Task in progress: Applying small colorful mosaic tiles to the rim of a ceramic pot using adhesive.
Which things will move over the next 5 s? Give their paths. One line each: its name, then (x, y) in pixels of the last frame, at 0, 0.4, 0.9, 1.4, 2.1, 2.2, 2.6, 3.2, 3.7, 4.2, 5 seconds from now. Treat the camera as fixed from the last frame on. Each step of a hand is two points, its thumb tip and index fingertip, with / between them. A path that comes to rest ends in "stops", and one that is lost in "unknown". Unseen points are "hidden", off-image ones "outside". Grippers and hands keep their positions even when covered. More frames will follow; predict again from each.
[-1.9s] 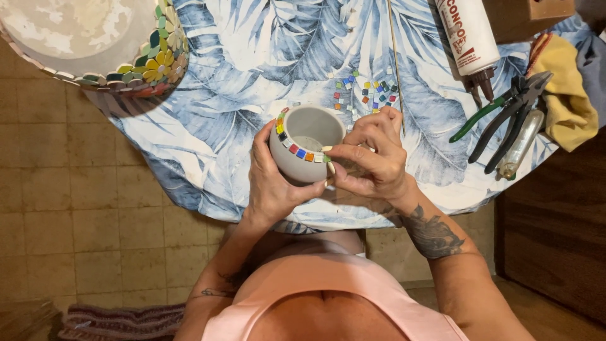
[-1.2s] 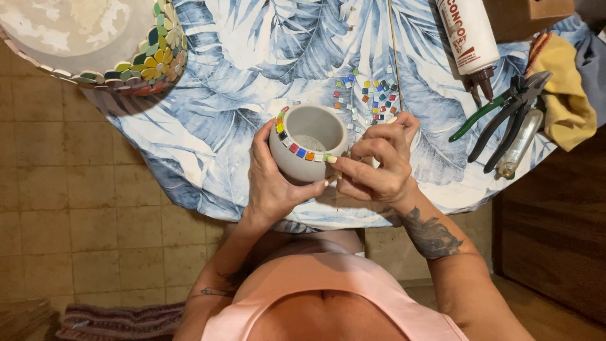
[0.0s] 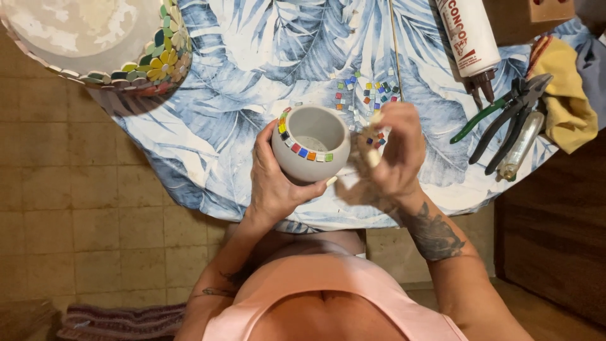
small gray ceramic pot: (312, 143) (311, 141) (327, 149) (343, 146) (348, 146) (347, 145) (332, 145) (318, 145) (311, 142) stops
white adhesive bottle: (468, 36) (468, 36) (468, 36) (468, 36) (468, 36) (468, 36) (468, 36) (468, 36) (468, 36) (466, 11) (529, 113)
left hand: (327, 184)/(273, 121) (330, 182)/(272, 121) (338, 209)/(283, 144) (336, 247)/(300, 178) (339, 248)/(308, 180) (340, 244)/(306, 177) (333, 219)/(291, 155) (340, 187)/(277, 131) (336, 188)/(271, 123) (324, 180)/(268, 122) (332, 180)/(272, 123)
right hand: (371, 153)/(371, 123) (322, 185)/(349, 146) (349, 172)/(368, 142) (381, 159)/(380, 140) (389, 157)/(382, 140) (387, 159)/(381, 143) (358, 173)/(366, 141) (316, 186)/(354, 154) (322, 198)/(347, 158) (462, 53)/(491, 44) (447, 167)/(509, 63)

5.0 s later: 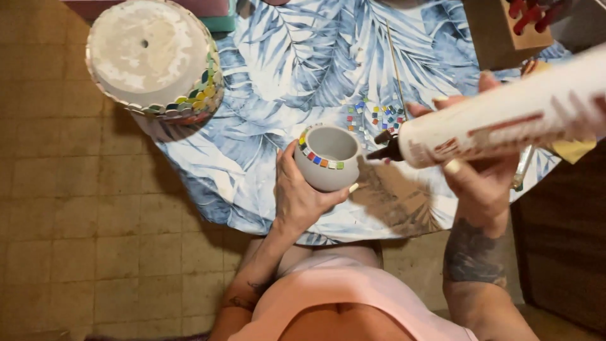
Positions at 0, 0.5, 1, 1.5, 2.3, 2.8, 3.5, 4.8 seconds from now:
white adhesive bottle: (507, 116) (488, 161) (476, 167) (473, 174) (487, 173) (474, 65) (475, 55) (475, 55)
thin wooden skewer: (396, 74) (396, 74) (396, 74) (396, 74) (396, 74) (396, 74) (401, 81) (400, 235)
right hand: (447, 164)/(487, 80) (385, 185)/(433, 130) (382, 184)/(430, 135) (389, 189)/(443, 143) (409, 183)/(483, 148) (451, 78)/(481, 50) (410, 130)/(414, 131) (360, 191)/(363, 195)

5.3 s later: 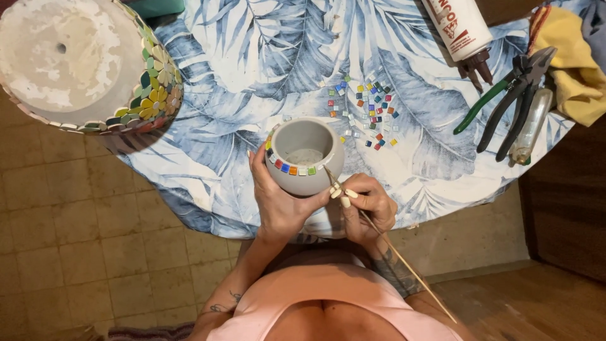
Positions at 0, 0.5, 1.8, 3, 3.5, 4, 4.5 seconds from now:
thin wooden skewer: (390, 244) (393, 242) (403, 235) (394, 239) (399, 241) stops
right hand: (342, 196)/(345, 198) (348, 194)/(352, 199) (362, 187)/(362, 190) (342, 205)/(345, 205) (350, 200)/(351, 200) (353, 198)/(356, 199) (361, 192)/(361, 193)

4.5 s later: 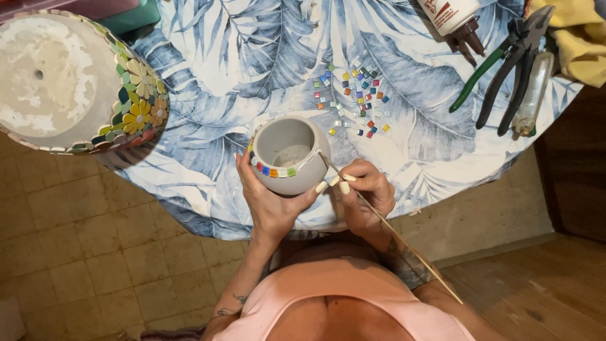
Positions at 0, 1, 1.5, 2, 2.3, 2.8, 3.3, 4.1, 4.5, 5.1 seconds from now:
thin wooden skewer: (391, 227) (403, 178) (399, 173) (398, 171) (397, 169) (447, 113) (388, 42) (355, 73) stops
right hand: (345, 185)/(346, 186) (354, 164)/(359, 161) (353, 164)/(358, 159) (352, 154)/(357, 151) (352, 156)/(355, 153) (415, 121)/(397, 134) (425, 90)/(456, 97) (372, 98)/(368, 95) (366, 97)/(365, 93) (359, 104)/(363, 97)

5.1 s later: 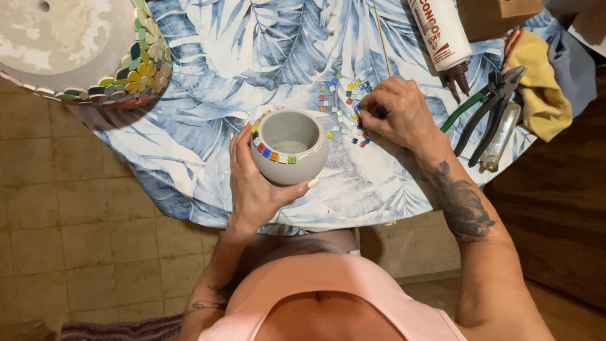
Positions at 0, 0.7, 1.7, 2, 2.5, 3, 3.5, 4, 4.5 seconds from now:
small blue mosaic tile: (358, 109) (305, 156) (299, 157) (298, 158) (297, 157) (300, 159) (304, 159) (300, 159) (298, 159)
right hand: (361, 113)/(366, 107) (309, 154)/(315, 150) (298, 157)/(299, 149) (295, 157)/(298, 151) (296, 156)/(301, 152) (299, 160)/(315, 159) (305, 172)/(305, 153) (317, 172)/(310, 171) (312, 173)/(306, 165)

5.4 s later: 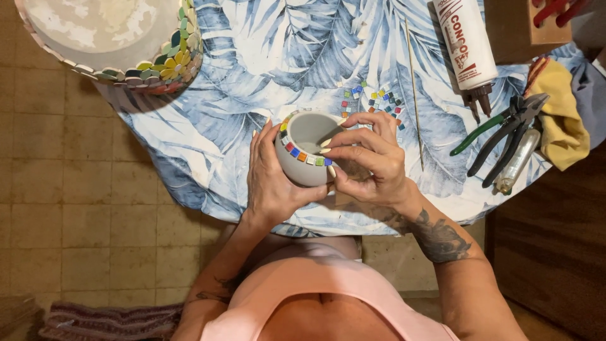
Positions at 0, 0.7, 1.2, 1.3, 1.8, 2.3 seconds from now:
right hand: (329, 163)/(326, 155) (328, 163)/(327, 156) (339, 173)/(337, 169) (338, 173)/(336, 169) (338, 172)/(336, 170) (327, 173)/(328, 152)

